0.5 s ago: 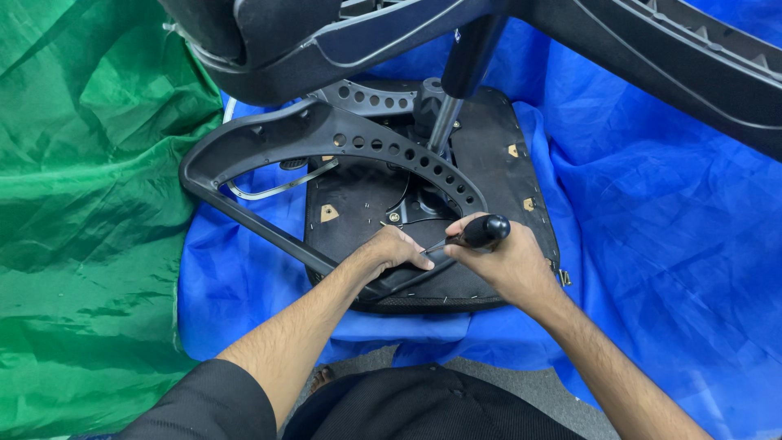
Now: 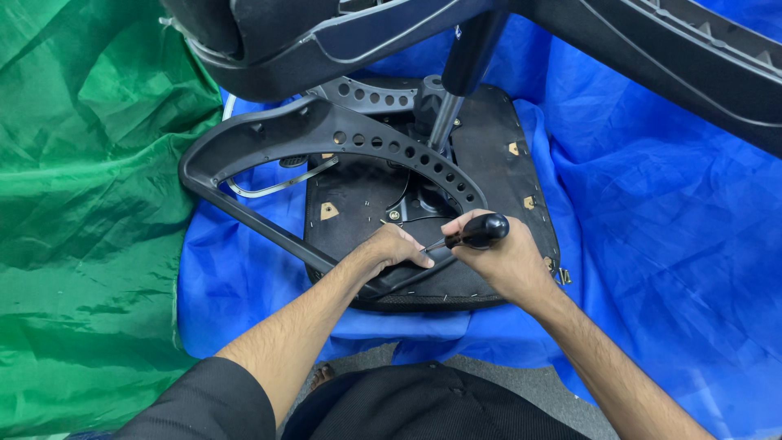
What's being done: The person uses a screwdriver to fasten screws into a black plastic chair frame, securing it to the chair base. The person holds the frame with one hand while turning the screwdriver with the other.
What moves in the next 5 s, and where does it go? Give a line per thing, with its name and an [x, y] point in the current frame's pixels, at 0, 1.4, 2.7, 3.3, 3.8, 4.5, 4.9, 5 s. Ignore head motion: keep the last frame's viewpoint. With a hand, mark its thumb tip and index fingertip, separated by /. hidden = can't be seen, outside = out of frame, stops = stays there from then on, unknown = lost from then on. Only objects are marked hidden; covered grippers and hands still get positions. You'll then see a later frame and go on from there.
left hand: [428, 267]/[421, 252] [427, 268]/[422, 254] [427, 258]/[421, 250] [428, 253]/[420, 255] [432, 248]/[413, 247] [395, 242]/[384, 253] [389, 268]/[374, 268] [388, 267]/[371, 270]
right hand: [454, 251]/[446, 233] [452, 252]/[464, 236] [458, 245]/[463, 247] [448, 247]/[453, 243] [448, 246]/[455, 243] [449, 244]/[455, 243] [455, 232]/[456, 238] [469, 220]/[462, 233]

